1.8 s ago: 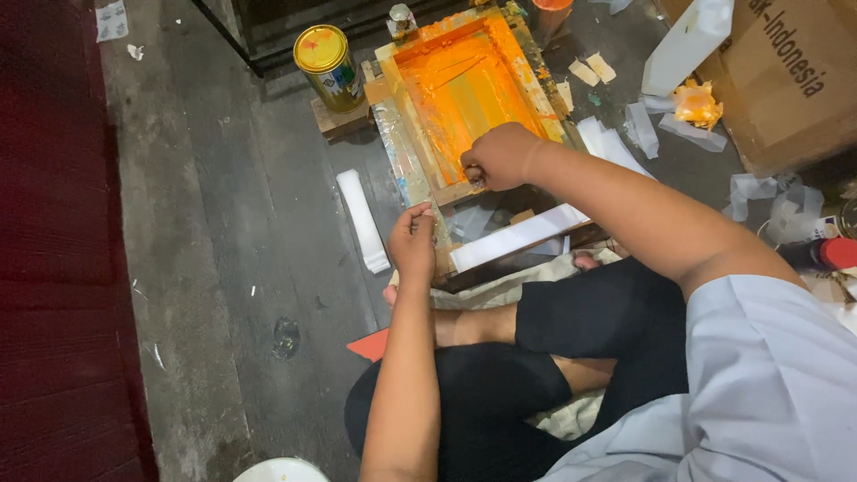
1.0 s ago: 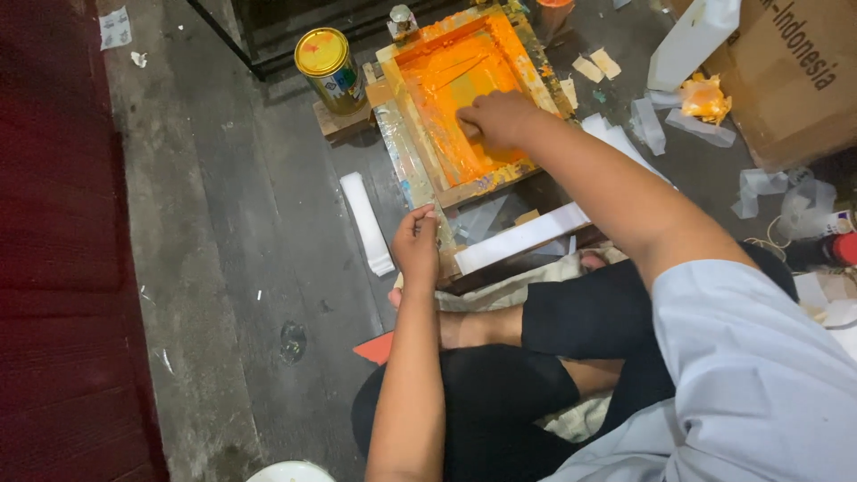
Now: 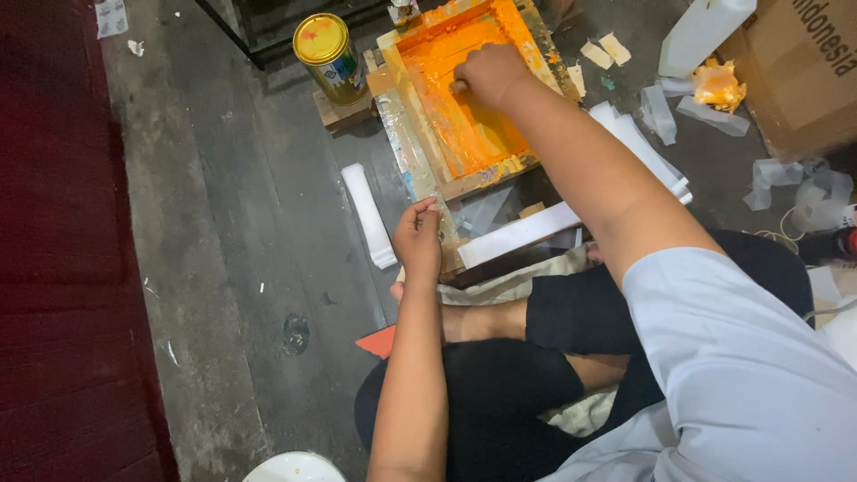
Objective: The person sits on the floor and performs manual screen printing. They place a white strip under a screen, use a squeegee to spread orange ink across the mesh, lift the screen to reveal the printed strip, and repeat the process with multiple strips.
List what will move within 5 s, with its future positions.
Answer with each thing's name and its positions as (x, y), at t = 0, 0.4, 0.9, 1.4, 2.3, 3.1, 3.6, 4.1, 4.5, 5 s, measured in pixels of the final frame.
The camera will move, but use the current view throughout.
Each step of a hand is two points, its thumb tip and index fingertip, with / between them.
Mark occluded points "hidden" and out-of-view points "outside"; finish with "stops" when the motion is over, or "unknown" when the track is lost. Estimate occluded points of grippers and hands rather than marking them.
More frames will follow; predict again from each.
wooden squeegee: (462, 87) (487, 130) (473, 93) (463, 102) (451, 91) (497, 156) (574, 122) (558, 113) (557, 118) (565, 123)
left hand: (433, 210)/(435, 200) (431, 211)/(435, 200) (431, 211)/(435, 202) (428, 209)/(432, 201) (430, 209)/(434, 199) (428, 211)/(431, 201) (443, 217)/(443, 208) (450, 236)/(440, 224) (453, 243)/(440, 230) (452, 245)/(442, 233)
right hand: (469, 79)/(472, 90) (510, 138)/(500, 139) (485, 87)/(467, 102) (485, 109)/(471, 114) (461, 94)/(464, 100) (519, 159)/(500, 153) (592, 137)/(565, 118) (566, 132)/(545, 109) (564, 145)/(537, 120) (570, 162)/(546, 135)

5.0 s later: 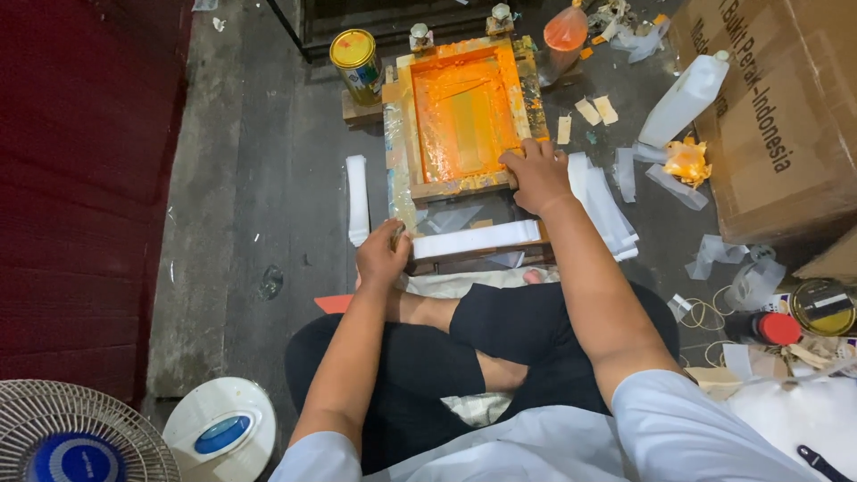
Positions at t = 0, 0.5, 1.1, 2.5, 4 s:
wooden squeegee: (520, 158) (520, 153) (526, 146) (529, 100) (524, 138)
wooden screen frame with orange ink: (467, 116) (467, 116) (467, 116) (461, 93) (461, 113)
translucent white strip: hidden hidden hidden (469, 160) (438, 203)
left hand: (406, 235)/(401, 224) (406, 235)/(401, 225) (405, 233)/(401, 224) (467, 203)/(482, 171) (377, 218)/(382, 214)
right hand: (518, 192)/(504, 164) (512, 186)/(502, 162) (511, 185)/(505, 167) (510, 133)/(515, 110) (506, 177)/(503, 148)

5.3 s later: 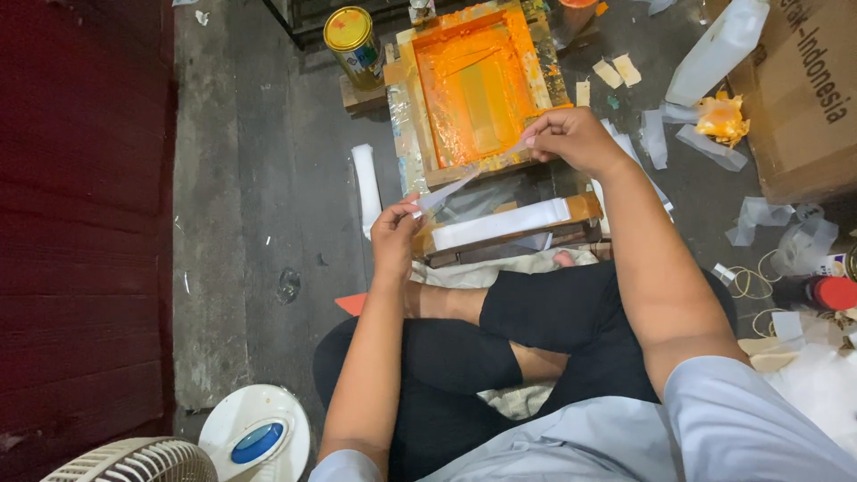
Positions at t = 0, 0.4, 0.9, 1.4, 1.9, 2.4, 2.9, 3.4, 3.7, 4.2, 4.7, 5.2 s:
translucent white strip: (469, 177) (477, 169) (419, 182) (361, 180) (365, 175) (368, 179) (373, 189) stops
left hand: (418, 214)/(417, 210) (415, 216)/(421, 203) (367, 232)/(361, 209) (362, 234)/(350, 218) (369, 216)/(367, 208) (369, 217)/(366, 208) (389, 216)/(348, 198) (383, 224)/(359, 197) (385, 227)/(361, 193) (389, 239)/(372, 194) (387, 235)/(377, 199) (388, 229)/(378, 194)
right hand: (528, 144)/(526, 138) (526, 140)/(528, 133) (460, 153)/(465, 151) (353, 131)/(348, 135) (364, 133)/(351, 134) (372, 140)/(359, 139) (343, 162)/(359, 137) (351, 168)/(360, 142) stops

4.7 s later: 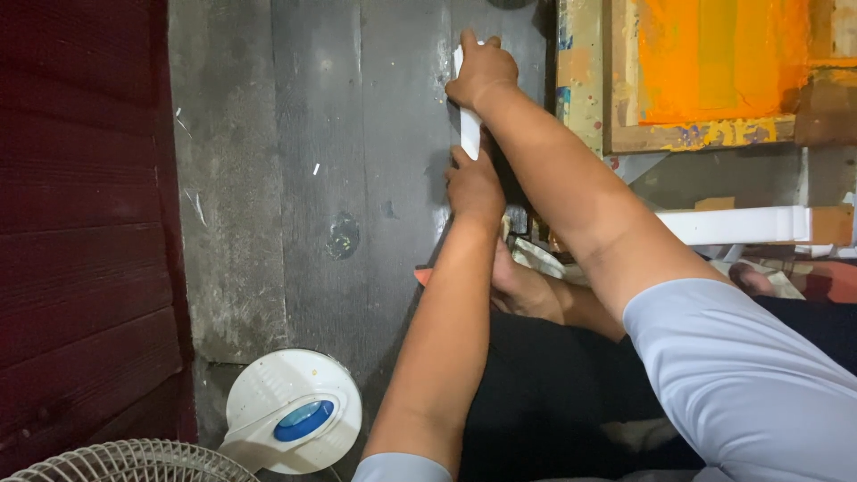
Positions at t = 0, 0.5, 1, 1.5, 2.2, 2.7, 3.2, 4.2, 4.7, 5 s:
translucent white strip: (470, 126) (471, 127) (473, 126) (471, 126) (472, 81) (489, 114) (500, 138) stops
translucent white strip: (731, 226) (731, 226) (731, 226) (731, 226) (731, 226) (731, 226) (731, 226) (690, 239) stops
left hand: (482, 193)/(477, 138) (485, 184)/(480, 132) (487, 183)/(483, 138) (490, 182)/(483, 136) (509, 174)/(469, 136) (546, 213)/(516, 154) (578, 251)/(570, 208) (666, 272)/(663, 219) (642, 265)/(637, 230) (643, 264)/(637, 231)
right hand: (449, 85)/(466, 51) (453, 87)/(465, 51) (453, 86)/(462, 50) (443, 81)/(464, 41) (464, 141)/(461, 104) (562, 236)/(562, 190) (837, 283)/(845, 228) (769, 246)/(755, 208) (772, 265)/(767, 237) (781, 264)/(770, 235)

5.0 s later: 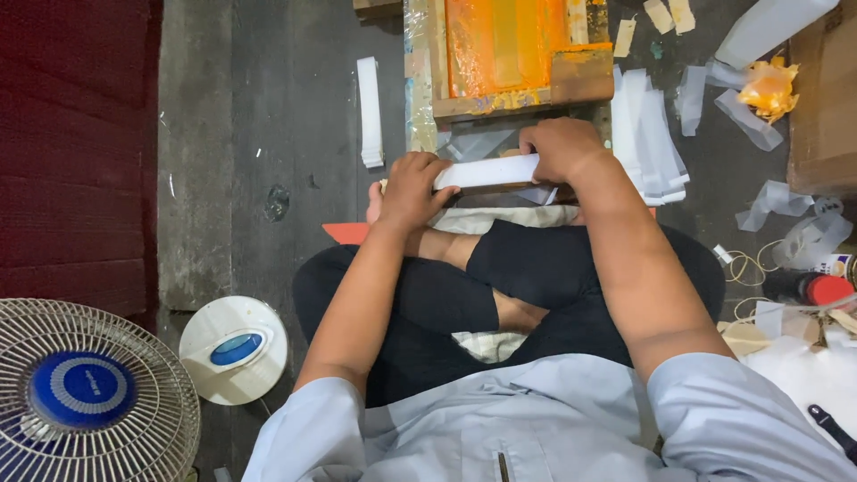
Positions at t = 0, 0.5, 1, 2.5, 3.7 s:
wooden squeegee: (581, 74) (581, 74) (581, 74) (577, 62) outside
wooden screen frame with orange ink: (509, 44) (509, 44) (509, 44) (504, 27) outside
translucent white strip: (487, 171) (490, 166) (465, 129) (469, 154) (492, 96)
left hand: (456, 187)/(451, 164) (457, 187)/(449, 161) (451, 171)/(438, 141) (456, 196)/(458, 150) (493, 131)/(488, 106)
right hand: (538, 178)/(531, 159) (542, 172)/(532, 150) (493, 156)/(494, 127) (538, 110)/(547, 66) outside

